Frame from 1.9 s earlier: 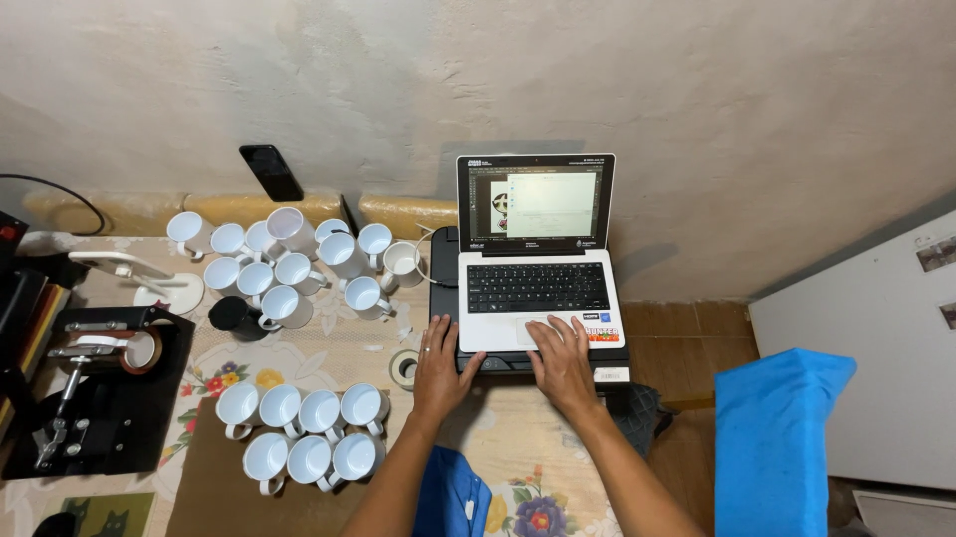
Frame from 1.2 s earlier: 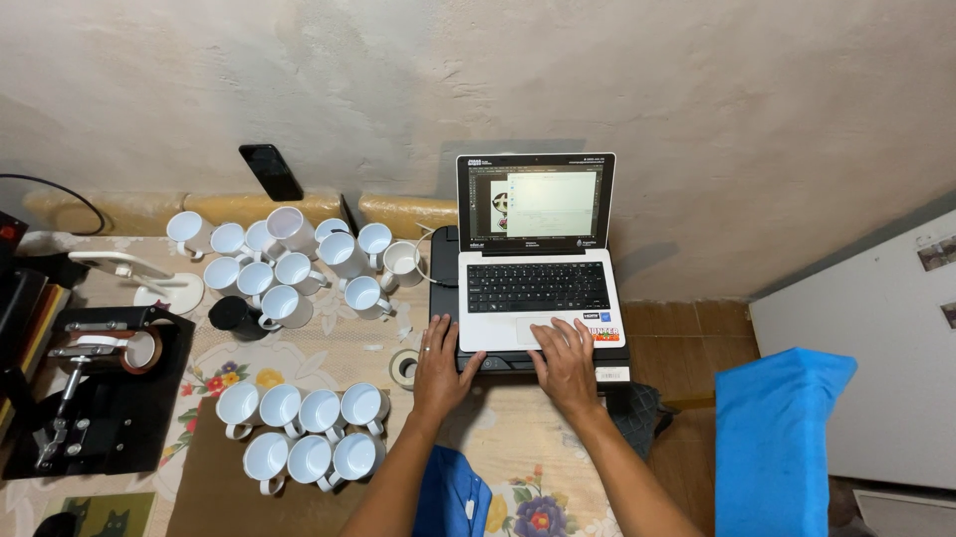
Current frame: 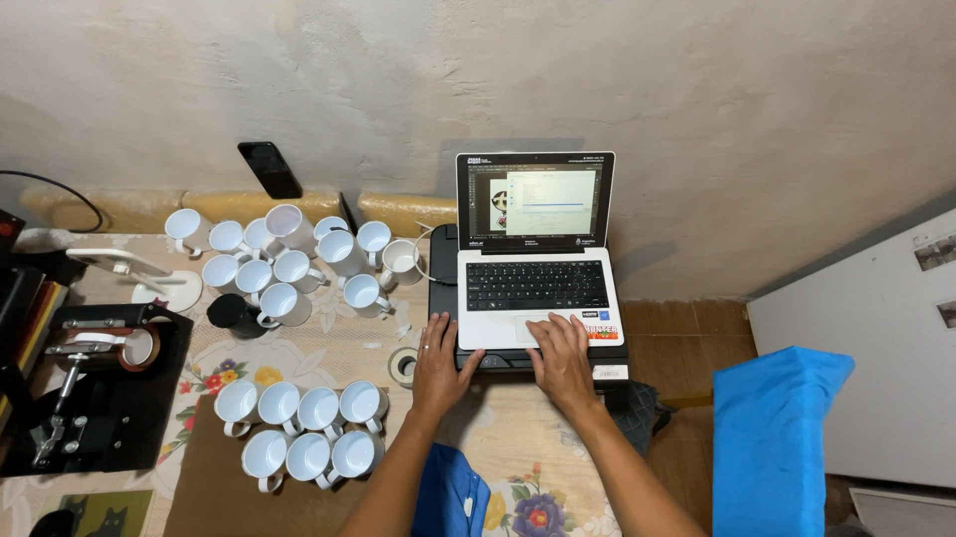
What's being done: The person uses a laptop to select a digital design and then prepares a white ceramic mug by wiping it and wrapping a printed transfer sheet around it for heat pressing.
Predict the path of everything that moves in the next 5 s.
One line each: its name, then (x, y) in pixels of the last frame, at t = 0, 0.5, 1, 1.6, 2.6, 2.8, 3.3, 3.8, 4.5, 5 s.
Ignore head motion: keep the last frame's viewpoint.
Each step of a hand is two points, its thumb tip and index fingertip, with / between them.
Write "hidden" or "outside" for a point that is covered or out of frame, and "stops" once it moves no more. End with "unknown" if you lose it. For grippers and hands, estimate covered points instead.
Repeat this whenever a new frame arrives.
right hand: (529, 348)/(527, 322) (529, 348)/(517, 322) (529, 350)/(543, 316) (529, 349)/(548, 314) (530, 348)/(550, 313) (530, 349)/(551, 313) (529, 349)/(528, 314) (529, 349)/(528, 317) (530, 348)/(532, 315) (530, 349)/(545, 315)

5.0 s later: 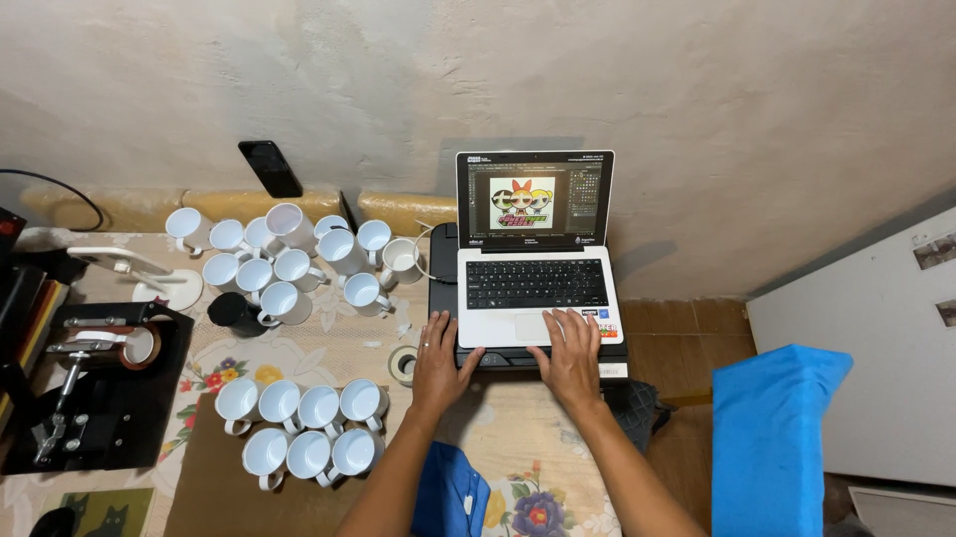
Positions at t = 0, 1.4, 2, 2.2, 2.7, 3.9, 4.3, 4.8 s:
blue cloth: (450, 491) (450, 491) (450, 491) (451, 484) (442, 484) (247, 523) (155, 527) (140, 514)
black mug press lever: (81, 346) (81, 346) (81, 346) (81, 346) (81, 346) (81, 346) (101, 369) (116, 368)
left hand: (483, 350)/(456, 324) (460, 366)/(436, 340) outside outside outside outside/(44, 536) (36, 390)/(45, 360) (74, 343)/(92, 367)
right hand: (529, 347)/(544, 313) outside (498, 534)/(502, 517) (471, 489)/(500, 470) (448, 489)/(457, 490) (249, 513)/(313, 497) (162, 518)/(198, 496) (156, 492)/(160, 507)

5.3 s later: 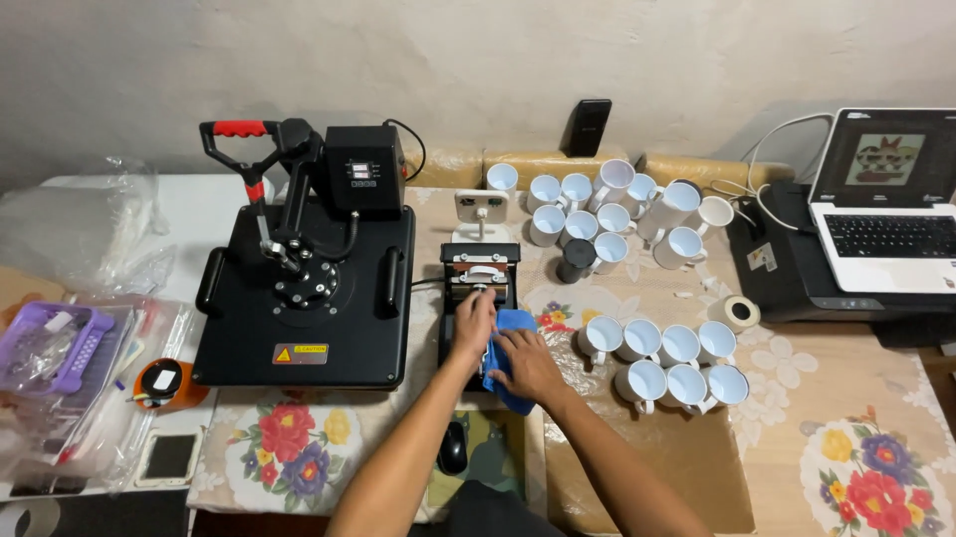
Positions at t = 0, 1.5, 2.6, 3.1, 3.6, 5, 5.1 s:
blue cloth: (511, 358) (498, 300) (577, 369) (588, 391) (619, 383) (748, 486) (747, 497)
white ceramic mug: (485, 279) (480, 282) (560, 350) (570, 371) (595, 362) (736, 454) (727, 463)
white paper sheet: hidden hidden (542, 304) hidden hidden (583, 451) (593, 445)
brown protective sheet: hidden hidden (557, 301) (561, 322) (567, 329) (613, 447) (616, 449)
black mug press lever: (481, 312) (482, 424) stops
left hand: (490, 290)/(496, 311) (505, 454)/(507, 440) (538, 321)/(538, 295) (535, 309)/(536, 307) (543, 336)/(560, 332) (595, 437)/(597, 405) (596, 440)/(594, 399)
right hand: (491, 373)/(492, 337) (488, 276)/(480, 278) (591, 380)/(594, 364) (595, 400)/(603, 388) (629, 387)/(636, 376) (758, 490)/(774, 476) (750, 495)/(763, 476)

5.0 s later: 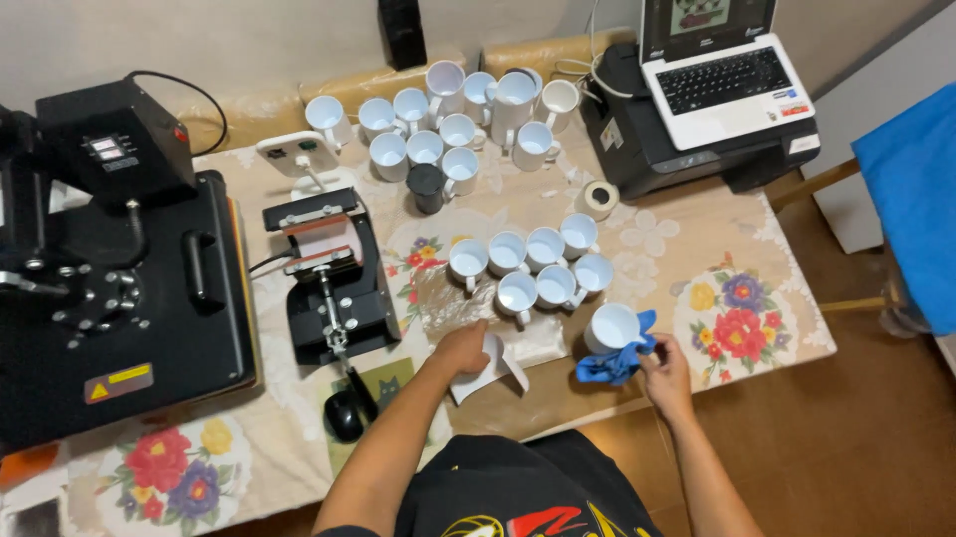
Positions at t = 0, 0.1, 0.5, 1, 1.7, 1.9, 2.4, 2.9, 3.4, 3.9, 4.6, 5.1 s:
blue cloth: (617, 358) (615, 368) (615, 358) (608, 349) (622, 334) (633, 325) (632, 326) (640, 318) (688, 284) stops
white ceramic mug: (612, 330) (614, 339) (623, 322) (617, 308) stops
white paper sheet: (481, 373) (491, 364) (523, 360) (499, 396) (509, 399) (511, 395) (510, 387) (519, 380) (574, 349) (519, 327) (569, 373) (593, 287)
brown protective sheet: (508, 359) (513, 360) (558, 335) (524, 364) (537, 357) (538, 348) (493, 319) (478, 313) (582, 279) (633, 267) (594, 330) (565, 319)
left hand: (488, 357)/(486, 326) (491, 359)/(484, 320) (510, 365)/(499, 345) (496, 393)/(479, 386) (509, 393)/(498, 387) (512, 389)/(490, 373) (512, 382)/(498, 369) (515, 372)/(508, 355) (570, 341)/(563, 325) (518, 324)/(514, 323) (590, 302)/(595, 297) (566, 328)/(548, 303)
right hand: (637, 354)/(646, 338) (632, 360)/(640, 341) (626, 345)/(634, 327) (617, 332)/(619, 316) (622, 317)/(625, 296) (636, 309)/(642, 295) (628, 305)/(615, 285) (636, 302)/(640, 282) (624, 307)/(604, 287) (659, 258)/(649, 255) (599, 311)/(609, 271) (582, 321)/(574, 301)

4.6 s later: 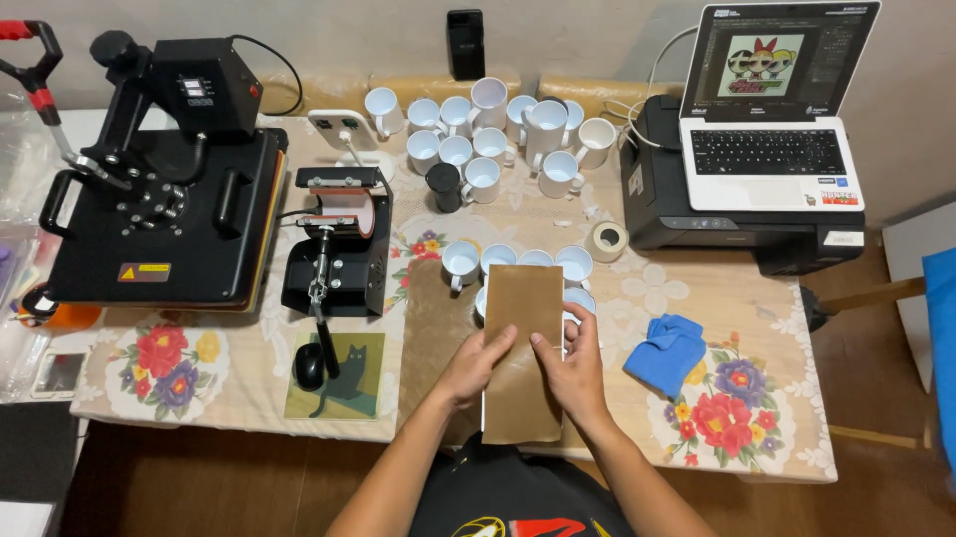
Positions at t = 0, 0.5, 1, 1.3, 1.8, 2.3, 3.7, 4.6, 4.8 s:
white ceramic mug: (559, 173) (559, 173) (559, 173) (559, 173) (559, 173) (559, 173) (435, 308) (421, 309) (420, 310)
white paper sheet: (484, 385) (541, 314) (481, 370) (462, 368) (467, 366) (462, 355) (444, 354) (402, 310) (403, 309)
brown protective sheet: (523, 354) (504, 335) (453, 375) (434, 374) (440, 360) (433, 358) (413, 337) (424, 314) (426, 311)
left hand: (522, 323)/(535, 322) (499, 343)/(493, 315) (444, 378)/(439, 359) (427, 377)/(419, 362) (426, 359)/(410, 345) (428, 363)/(418, 347) (417, 298)/(433, 282) (419, 330)/(422, 287) (424, 322)/(423, 282)
right hand: (535, 337)/(561, 304) (519, 343)/(522, 323) (477, 403)/(479, 396) (474, 418)/(476, 409) (504, 371)/(505, 362) (582, 205)/(600, 194) (460, 321)/(467, 308) (437, 310)/(452, 304) (439, 306)/(455, 300)

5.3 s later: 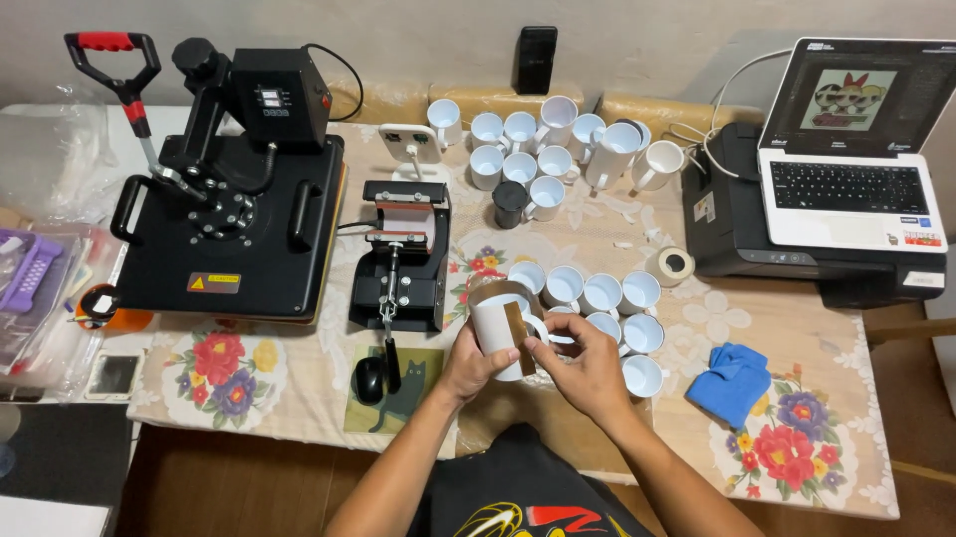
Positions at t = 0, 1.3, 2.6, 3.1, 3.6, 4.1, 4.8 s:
white ceramic mug: (506, 333) (510, 338) (515, 335) (519, 333) (522, 338) (530, 335) (534, 337)
white paper sheet: (493, 331) (501, 351) (505, 350) (511, 346) (515, 348) (521, 346) (522, 349)
brown protective sheet: (518, 337) (530, 350) (536, 351) (539, 347) (543, 349) (549, 346) (554, 355)
left hand: (533, 347)/(515, 313) (535, 369)/(535, 317) (535, 370)/(544, 319) (542, 361)/(546, 317) (543, 360)/(538, 312) (549, 359)/(549, 305) (546, 363)/(552, 306)
right hand: (528, 342)/(541, 331) (542, 364)/(551, 343) (550, 376)/(557, 344) (556, 361)/(565, 348) (560, 358)/(571, 349) (557, 365)/(579, 355) (565, 387)/(578, 358)

